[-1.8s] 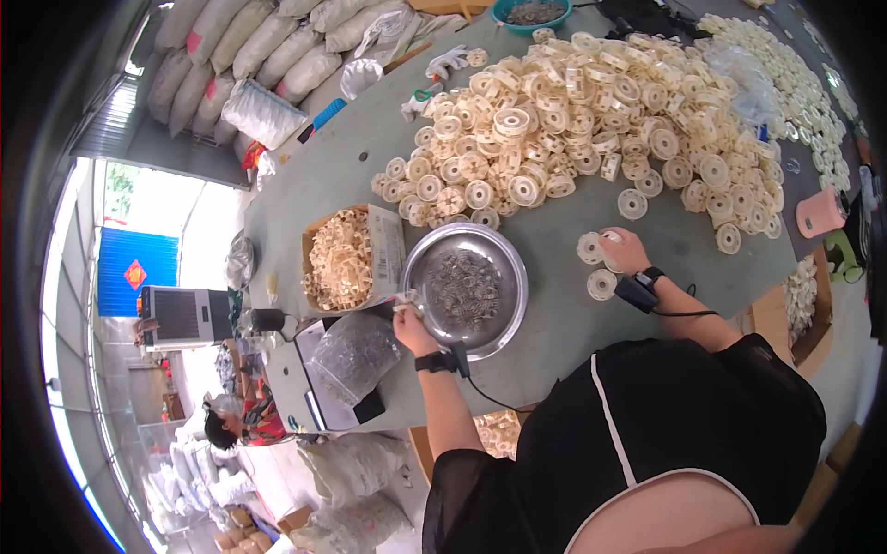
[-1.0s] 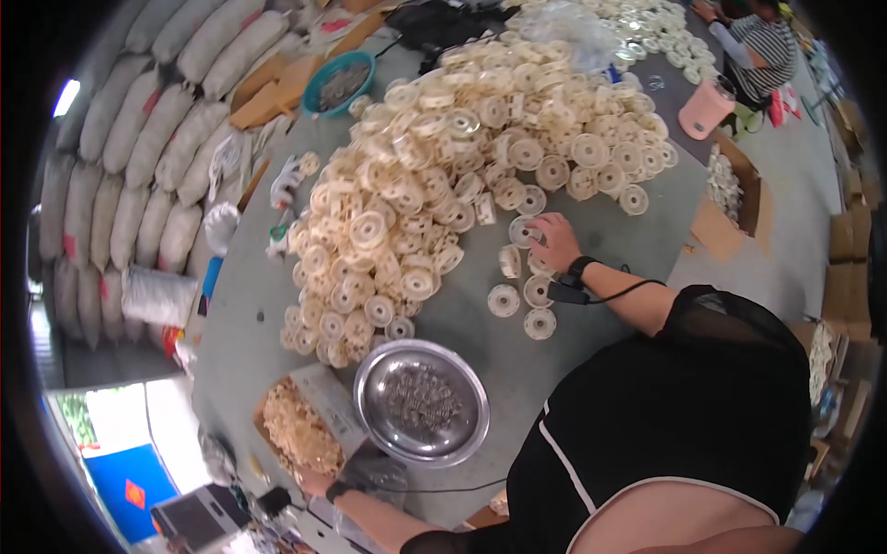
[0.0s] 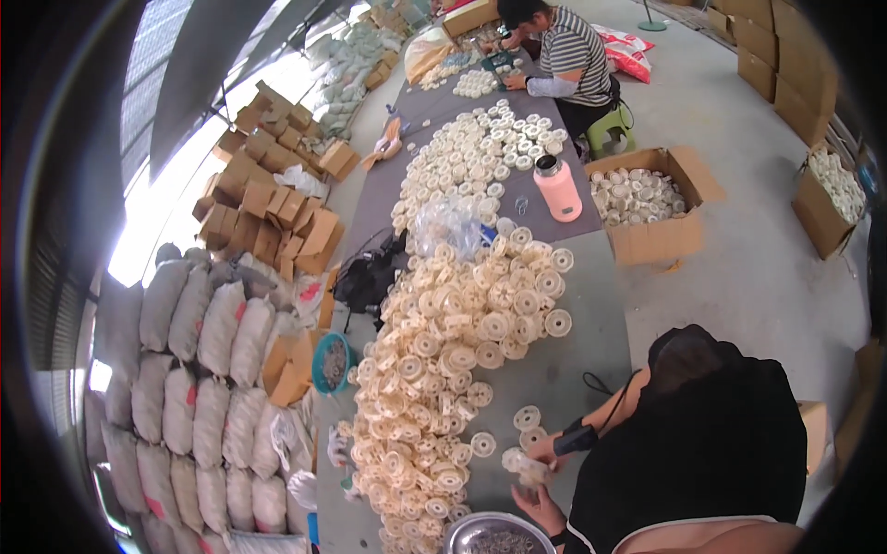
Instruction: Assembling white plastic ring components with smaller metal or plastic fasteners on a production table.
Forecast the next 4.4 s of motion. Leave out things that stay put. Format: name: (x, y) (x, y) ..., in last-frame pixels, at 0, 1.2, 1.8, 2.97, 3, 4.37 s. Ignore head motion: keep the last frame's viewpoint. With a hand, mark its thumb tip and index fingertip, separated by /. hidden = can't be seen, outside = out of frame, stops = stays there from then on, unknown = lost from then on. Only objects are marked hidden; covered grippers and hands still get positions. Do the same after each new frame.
cream plastic ring housing: (518, 461) (552, 443) (540, 430) (528, 417) (528, 417) (549, 413)
left hand: (541, 487)/(520, 484) (544, 441)/(527, 439) (533, 431)/(518, 433) (541, 430)/(525, 427) (540, 429)/(524, 425) (521, 495)/(522, 495)
right hand: (530, 469)/(528, 466) (540, 442)/(536, 449) (543, 435)/(539, 441) (539, 417)/(519, 420) (537, 417)/(517, 419) (554, 419)/(545, 407)

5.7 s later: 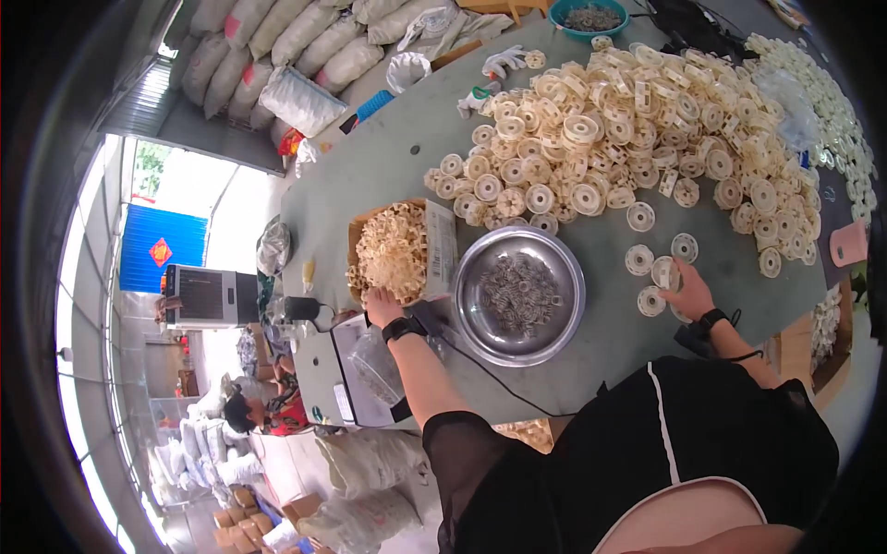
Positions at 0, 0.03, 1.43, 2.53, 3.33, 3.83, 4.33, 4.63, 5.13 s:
cream plastic ring housing: (683, 310) (683, 310) (640, 306) (629, 314) (628, 313) (625, 310) (632, 285) (641, 294) (643, 294)
cream plastic spoked insert: hidden hidden hidden hidden hidden hidden (623, 328) (560, 307) (490, 299)
left hand: (366, 299)/(366, 294) (358, 308)/(358, 303) (641, 307)/(638, 286) (634, 320)/(628, 303) (632, 317)/(625, 298) (634, 318)/(622, 293) (620, 321)/(635, 304) (555, 308)/(562, 299) (484, 300)/(491, 290)
right hand: (658, 293)/(669, 255) (655, 293)/(665, 254) (647, 276)/(633, 297) (637, 293)/(626, 308) (633, 296)/(624, 306) (633, 292)/(625, 301) (635, 291)/(629, 275) (644, 278)/(633, 280) (641, 276)/(633, 280)

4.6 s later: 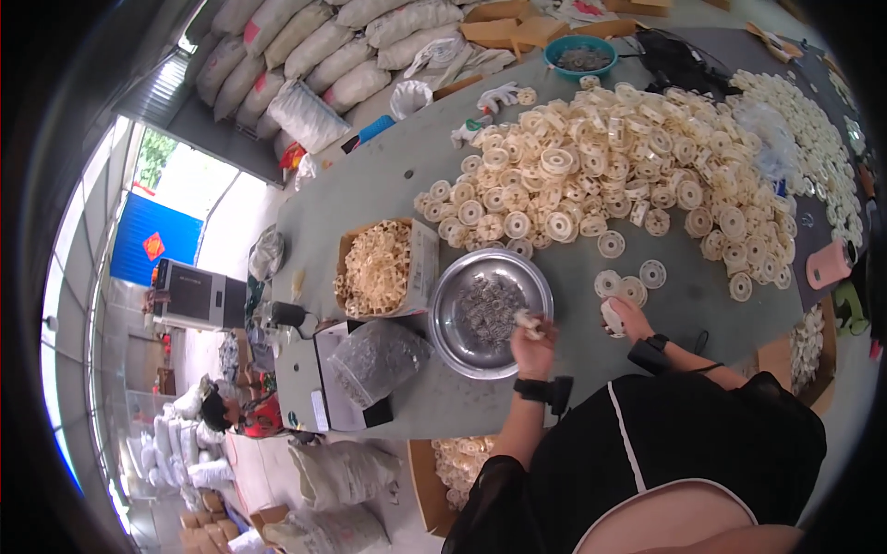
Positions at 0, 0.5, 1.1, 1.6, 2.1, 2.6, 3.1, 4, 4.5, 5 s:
cream plastic ring housing: (611, 317) (612, 316) (615, 311) (626, 276) (622, 266) stops
cream plastic spoked insert: (529, 324) (464, 315) (340, 283) hidden hidden hidden hidden hidden hidden hidden
cream plastic ring housing: (657, 222) (657, 222) (657, 222) (657, 222) (654, 226) (627, 282) (613, 311) (621, 315) (621, 314) (617, 320)
left hand: (524, 325)/(531, 317) (459, 316)/(466, 307) (343, 282)/(344, 285) (400, 302)/(389, 299) (538, 361)/(535, 351) (609, 291)/(602, 275) (601, 307)/(597, 294) (610, 320)/(608, 306) (623, 340)/(619, 317) (620, 341)/(613, 325)
right hand: (612, 299)/(602, 302) (609, 298)/(602, 302) (612, 294)/(605, 298) (616, 282)/(627, 255) (649, 238)/(660, 217) (621, 299)/(622, 264) (607, 288)/(598, 290) (619, 287)/(603, 299) (627, 284)/(609, 296) (616, 288)/(602, 301)

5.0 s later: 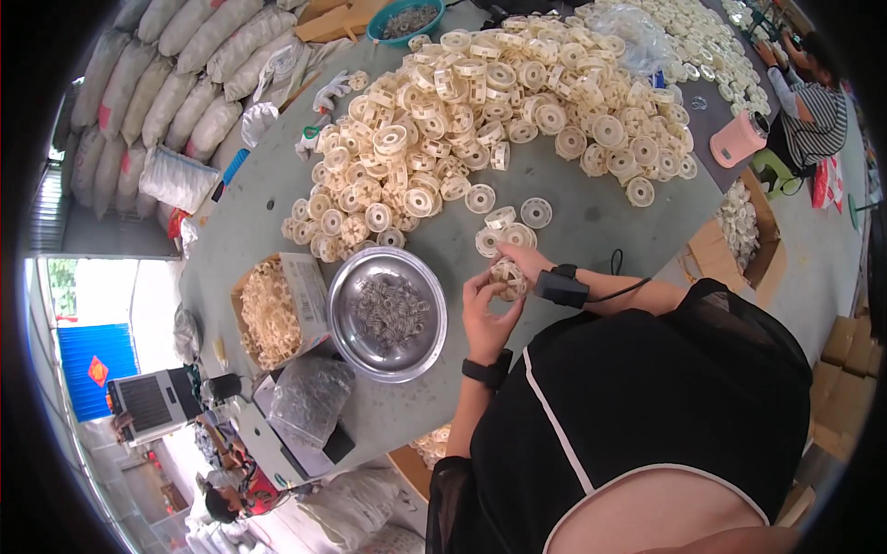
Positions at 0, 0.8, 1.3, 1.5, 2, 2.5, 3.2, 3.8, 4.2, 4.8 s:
left hand: (519, 299)/(504, 287) (512, 295)/(503, 278) (509, 295)/(497, 284) (498, 284)/(489, 272) (501, 288)/(492, 286) (492, 283)/(472, 270) (504, 293)/(496, 273) (506, 289)/(493, 280) (490, 284)/(490, 287) (505, 293)/(497, 282)
right hand: (499, 243)/(490, 262) (503, 243)/(491, 266) (502, 238)/(496, 262) (498, 249)/(497, 271) (498, 252)/(497, 273) (495, 255)/(489, 280) (495, 265)/(499, 285) (497, 255)/(497, 273) (491, 258)/(487, 274) (494, 268)/(495, 274)

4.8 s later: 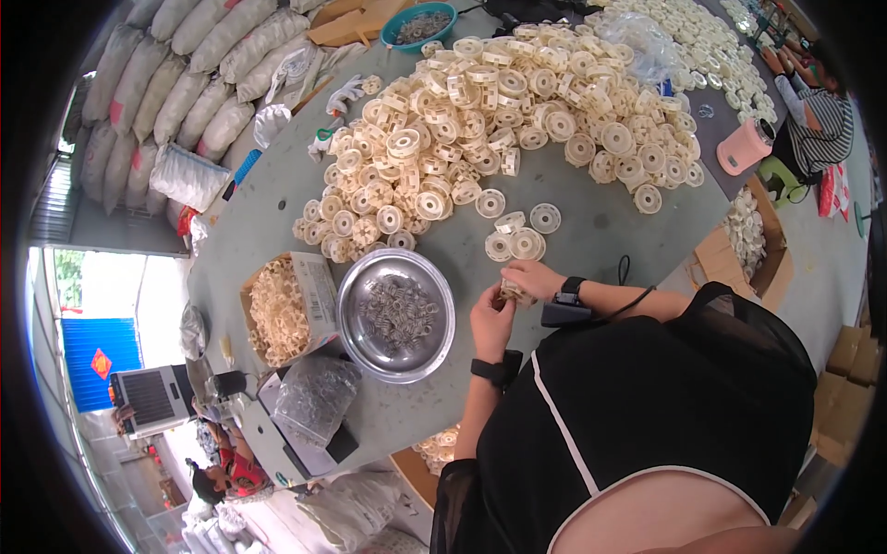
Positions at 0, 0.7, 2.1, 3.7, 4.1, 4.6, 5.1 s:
cream plastic ring housing: (516, 288) (529, 257) (526, 246) stops
cream plastic spoked insert: hidden (522, 311) (417, 300) hidden hidden hidden hidden
cream plastic ring housing: hidden hidden (566, 248) (548, 256) (554, 276) (569, 266) (584, 251)
left hand: (513, 297)/(506, 286) (516, 312)/(514, 299) (430, 297)/(424, 291) (531, 264)/(526, 253) (549, 278)/(538, 266) (566, 272)/(556, 265) (583, 260)/(570, 244)
right hand: (502, 272)/(504, 278) (517, 258)/(518, 257) (565, 225)/(560, 235) (548, 226)/(535, 232) (547, 255)/(532, 264) (565, 244)/(552, 248) (572, 238)/(562, 243)

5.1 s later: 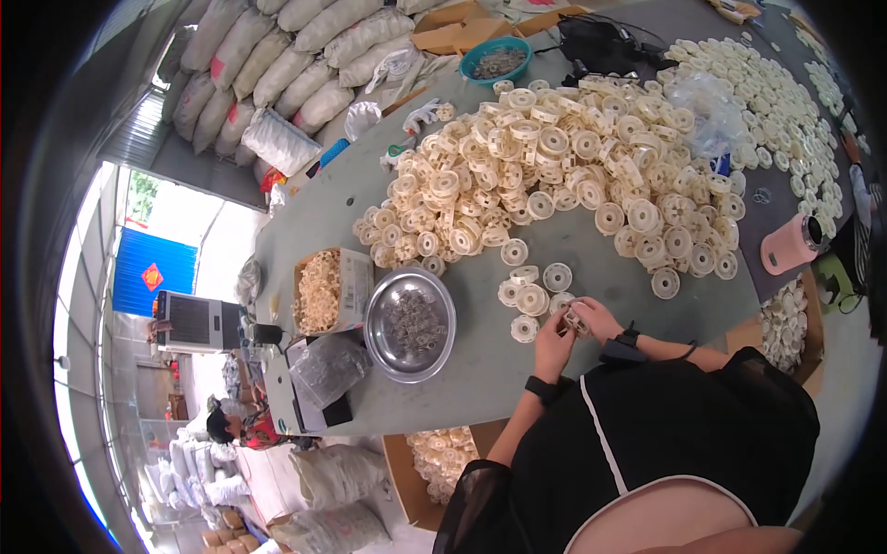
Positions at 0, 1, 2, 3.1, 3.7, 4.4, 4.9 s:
cream plastic ring housing: (577, 320) (564, 306) (554, 278) (555, 282) (549, 286) (549, 286) hidden
cream plastic spoked insert: hidden (553, 325) (428, 330) hidden hidden hidden hidden
cream plastic ring housing: hidden hidden hidden hidden (647, 217) (602, 257) (580, 275)
cream plastic ring housing: hidden hidden hidden hidden hidden (593, 283) (597, 319)
left hand: (574, 327)/(568, 309) (549, 326)/(555, 308) (421, 329)/(423, 326) (335, 310)/(339, 309) (372, 318)/(373, 314) (498, 332)/(502, 329) (548, 312)/(539, 290)
right hand: (574, 304)/(567, 305) (556, 305)/(554, 290) (549, 282)/(552, 275) (559, 283)/(561, 275) (639, 245)/(656, 225) (596, 272)/(617, 245) (587, 275)/(573, 277)

